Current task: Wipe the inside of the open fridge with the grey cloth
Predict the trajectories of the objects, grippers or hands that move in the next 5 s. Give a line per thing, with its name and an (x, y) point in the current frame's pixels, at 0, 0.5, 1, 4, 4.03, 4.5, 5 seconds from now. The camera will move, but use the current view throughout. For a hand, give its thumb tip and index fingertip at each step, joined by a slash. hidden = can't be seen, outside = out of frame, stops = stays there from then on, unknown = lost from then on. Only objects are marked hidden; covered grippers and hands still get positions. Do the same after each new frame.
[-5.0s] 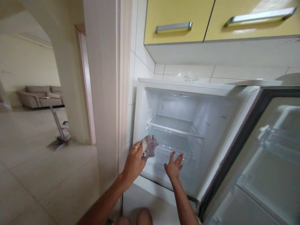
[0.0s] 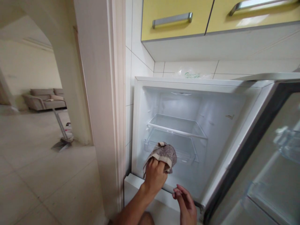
grey cloth: (162, 156) (162, 169) (164, 174) hidden hidden (160, 117) (158, 112)
left hand: (163, 169)/(170, 158) (164, 173)/(155, 160) (149, 191)/(168, 178) (158, 157)/(160, 147) (160, 157)/(161, 147) (160, 160)/(164, 147) (157, 157)/(162, 148)
right hand: (178, 192)/(176, 187) (157, 196)/(165, 177) (157, 187)/(168, 167) unknown

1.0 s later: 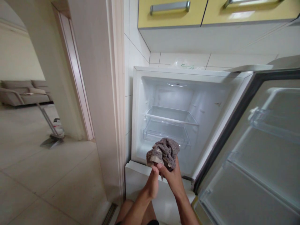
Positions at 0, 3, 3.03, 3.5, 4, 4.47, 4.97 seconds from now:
grey cloth: (164, 153) hidden hidden (156, 108) (154, 104) (163, 105) (180, 108)
left hand: (153, 166)/(167, 157) (157, 142)/(158, 134) (158, 143)/(159, 134) (157, 146)/(161, 134) (155, 144)/(159, 136) (136, 126)/(131, 118) (138, 120)/(129, 115)

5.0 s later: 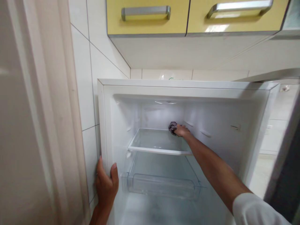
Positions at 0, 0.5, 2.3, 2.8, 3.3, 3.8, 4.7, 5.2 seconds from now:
grey cloth: (173, 128) (171, 130) hidden (171, 111) (142, 109) (141, 109) (139, 108) (148, 110)
left hand: (115, 164)/(100, 157) (119, 162)/(103, 159) (119, 164)/(105, 162) (118, 166)/(106, 164) stops

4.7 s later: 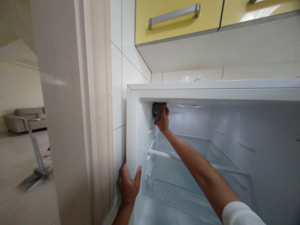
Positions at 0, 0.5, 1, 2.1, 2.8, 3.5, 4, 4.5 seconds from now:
grey cloth: (159, 111) (168, 112) (206, 117) (159, 131) (171, 140) (208, 136) (212, 126) (218, 114)
right hand: (158, 119)/(160, 109) (171, 113)/(172, 109) (205, 117)/(212, 117) (161, 135)/(157, 133) (173, 143)/(169, 142) (205, 136)/(204, 135) unknown

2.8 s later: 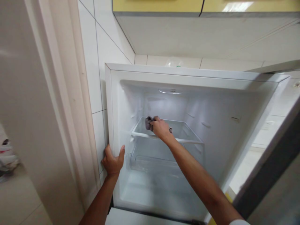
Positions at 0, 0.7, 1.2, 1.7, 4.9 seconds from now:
grey cloth: (152, 124) (183, 120) (186, 112) (191, 101) outside
left hand: (122, 146)/(110, 145) (123, 146)/(111, 145) (123, 147)/(111, 145) (123, 146)/(111, 145) outside
right hand: (154, 126)/(150, 126) (180, 120)/(180, 119) unknown

